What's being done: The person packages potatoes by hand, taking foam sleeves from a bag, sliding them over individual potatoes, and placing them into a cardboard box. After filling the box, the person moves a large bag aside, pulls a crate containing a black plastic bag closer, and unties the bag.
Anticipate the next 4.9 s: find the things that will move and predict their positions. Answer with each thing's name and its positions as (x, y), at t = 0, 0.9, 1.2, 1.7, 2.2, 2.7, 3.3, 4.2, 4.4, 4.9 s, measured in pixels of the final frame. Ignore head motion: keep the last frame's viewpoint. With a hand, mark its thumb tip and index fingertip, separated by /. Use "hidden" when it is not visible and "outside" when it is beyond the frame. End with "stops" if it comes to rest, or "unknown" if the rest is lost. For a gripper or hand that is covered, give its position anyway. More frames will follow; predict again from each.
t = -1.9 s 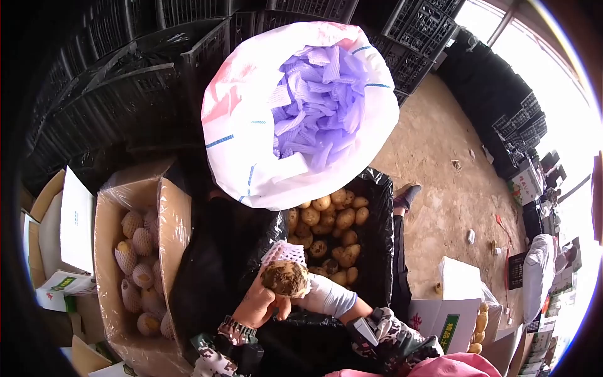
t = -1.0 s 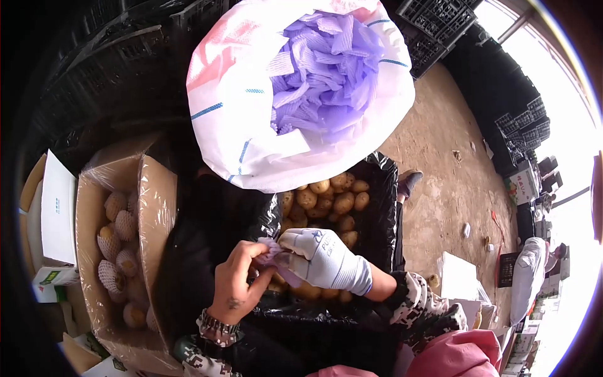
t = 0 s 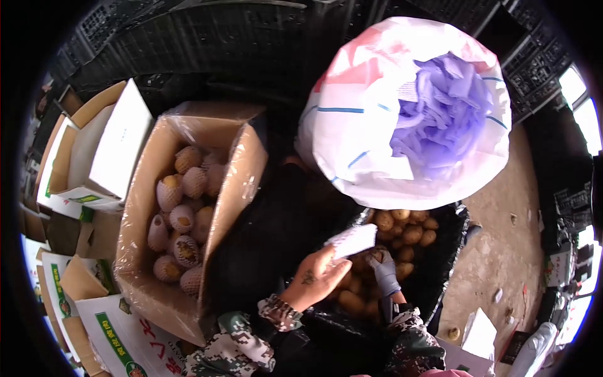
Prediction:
purple foam sleeve: (351, 241) (386, 291) (395, 332) (379, 291) (407, 281) (383, 310) (303, 294) (193, 281) (195, 279) hidden
muddy potato: (376, 256) (392, 330) (396, 352) (391, 325) (386, 306) (380, 332) (273, 290) (193, 281) (195, 279) hidden
left hand: (349, 266)/(347, 251) (391, 347)/(388, 302) (387, 368)/(400, 336) (381, 347)/(380, 300) (384, 307)/(386, 289) (379, 368)/(384, 319) (280, 315)/(244, 253) (194, 265)/(179, 238) (197, 259)/(182, 233) (212, 176)/(213, 150)
right hand: (367, 256)/(370, 248) (424, 331)/(415, 299) (425, 325)/(415, 314) (419, 315)/(412, 292) (409, 278)/(392, 276) (405, 311)/(392, 303) (344, 322)/(334, 306) (345, 270)/(334, 266) (330, 272)/(320, 270) (399, 241)/(391, 234)

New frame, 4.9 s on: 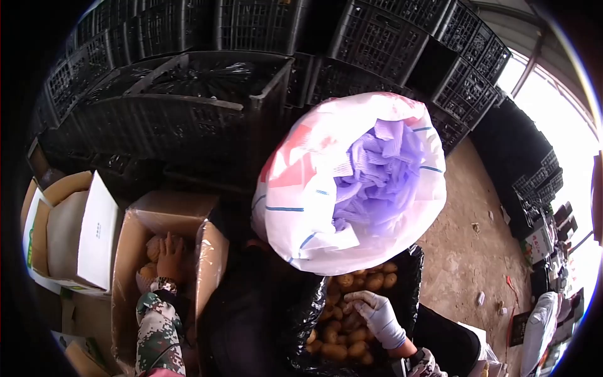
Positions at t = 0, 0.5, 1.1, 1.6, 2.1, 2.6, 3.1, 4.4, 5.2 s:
purple foam sleeve: hidden hidden (315, 331) (310, 313) (307, 310) (310, 314) (309, 312) (244, 314) hidden
left hand: (183, 264)/(180, 240) (216, 291)/(218, 283) (305, 337)/(303, 332) (308, 318)/(303, 308) (304, 316)/(305, 308) (306, 320)/(308, 318) (306, 318)/(309, 314) (250, 331)/(218, 297) unknown
right hand: (355, 301)/(348, 296) (352, 210)/(356, 197) (342, 305)/(335, 309) (337, 303)/(342, 294) (317, 281)/(334, 273) (369, 311)/(347, 305) (321, 292)/(334, 283) (330, 328)/(343, 314) unknown

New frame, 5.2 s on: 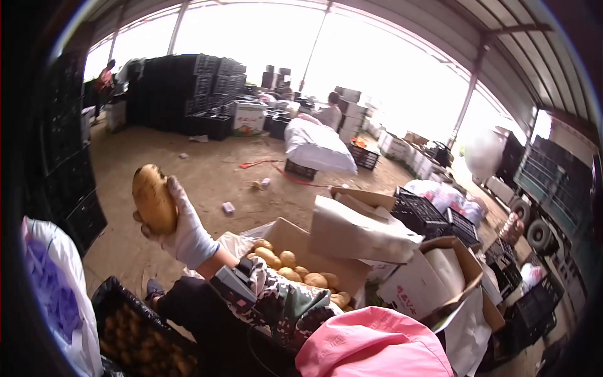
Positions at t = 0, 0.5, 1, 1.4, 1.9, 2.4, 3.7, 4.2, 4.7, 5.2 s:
purple foam sleeve: hidden hidden hidden hidden hidden (145, 376) outside outside outside hidden

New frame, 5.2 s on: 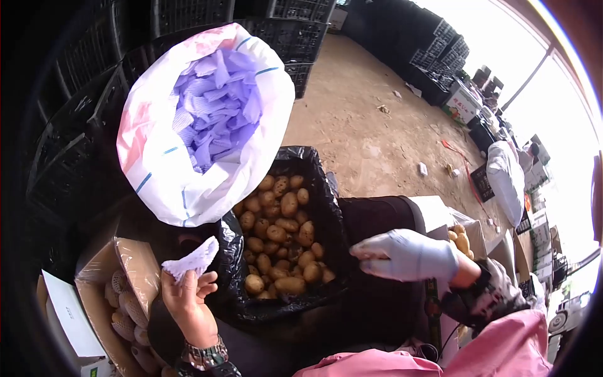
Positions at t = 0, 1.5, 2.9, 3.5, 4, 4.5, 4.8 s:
purple foam sleeve: (191, 260) (126, 289) hidden hidden hidden hidden hidden
purple foam sleeve: hidden hidden (216, 227) (205, 227) (222, 228) (157, 248) (100, 283)
yellow potato: hidden hidden hidden (265, 200) (233, 243) (158, 248) (99, 281)
left hand: (187, 271)/(179, 257) (127, 305)/(131, 280) (211, 248)/(205, 243) (201, 248)/(203, 244) (255, 268)/(224, 238) (169, 264)/(158, 255) (130, 269)/(132, 250)
right hand: (364, 269)/(356, 256) (212, 159)/(202, 146) (273, 233)/(279, 218) (264, 211)/(279, 197) (249, 222)/(239, 254) (204, 194)/(203, 197) (202, 145)/(202, 148)

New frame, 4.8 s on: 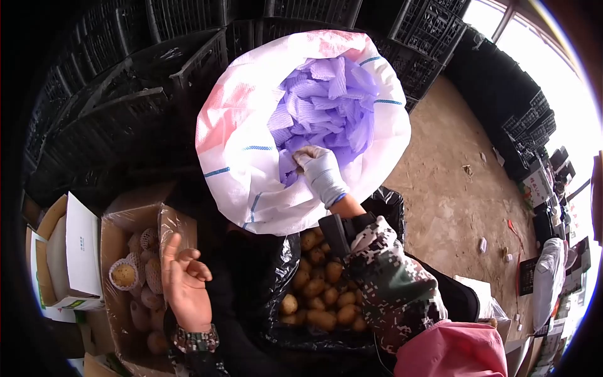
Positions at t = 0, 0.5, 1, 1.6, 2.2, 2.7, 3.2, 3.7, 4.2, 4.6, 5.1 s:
purple foam sleeve: hidden hidden hidden (282, 303) (260, 267) (279, 259) (286, 271) (123, 265) hidden hidden hidden
yellow potato: hidden hidden hidden hidden hidden (329, 257) (281, 292) (124, 269) hidden hidden hidden
purple foam sleeve: hidden hidden hidden hidden hidden hidden hidden hidden (299, 305) (277, 285) (295, 276)
left hand: (171, 264)/(180, 242) (264, 280)/(266, 272) (270, 282)/(272, 277) (281, 306)/(277, 291) (261, 270)/(262, 268) (289, 282)/(282, 264) (261, 300)/(279, 277) (162, 270)/(174, 243) (294, 312)/(292, 300) (281, 285)/(272, 275) (314, 320)/(299, 280)
right hand: (296, 155)/(294, 156) (301, 185)/(304, 183) (292, 164)/(299, 154) (293, 295)/(295, 296) (322, 279)/(331, 272) (334, 249)/(323, 244) (310, 266)/(297, 266) (294, 166)/(298, 160) (304, 284)/(301, 296) (310, 228)/(324, 216) (331, 275)/(314, 274)

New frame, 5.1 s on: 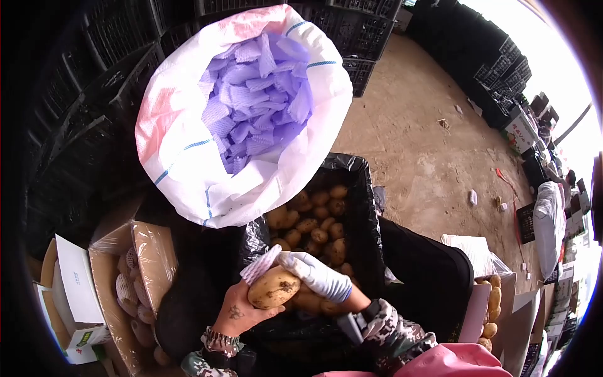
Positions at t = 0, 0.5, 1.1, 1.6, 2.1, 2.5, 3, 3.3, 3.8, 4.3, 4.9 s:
purple foam sleeve: (261, 264) (228, 249) (174, 241) (142, 265) (115, 272) (121, 291) (121, 291) hidden hidden hidden hidden
yellow potato: (273, 287) (216, 269) (168, 259) (139, 283) (115, 279) (121, 293) (121, 293) hidden hidden hidden hidden
purple foam sleeve: hidden hidden hidden hidden hidden hidden (258, 270) (272, 281) (258, 255) (271, 257) (247, 286)
yellow potato: hidden hidden hidden hidden hidden hidden hidden hidden hidden (285, 280) (267, 303)
left hand: (282, 307)/(260, 268) (205, 280)/(194, 258) (147, 270)/(154, 260) (124, 301)/(120, 286) (116, 297)/(93, 284) (128, 289)/(128, 279) (245, 267)/(238, 256) (264, 284)/(256, 275) (249, 261)/(254, 257) (294, 301)/(272, 256) (283, 328)/(255, 290)
right hand: (286, 258)/(275, 259) (243, 243)/(241, 250) (250, 162)/(250, 151) (180, 218)/(180, 191) (164, 326)/(144, 317) (264, 152)/(266, 135) (254, 280)/(260, 256) (279, 287)/(287, 273) (267, 223)/(276, 207) (290, 253)/(292, 264) (280, 280)/(278, 266)

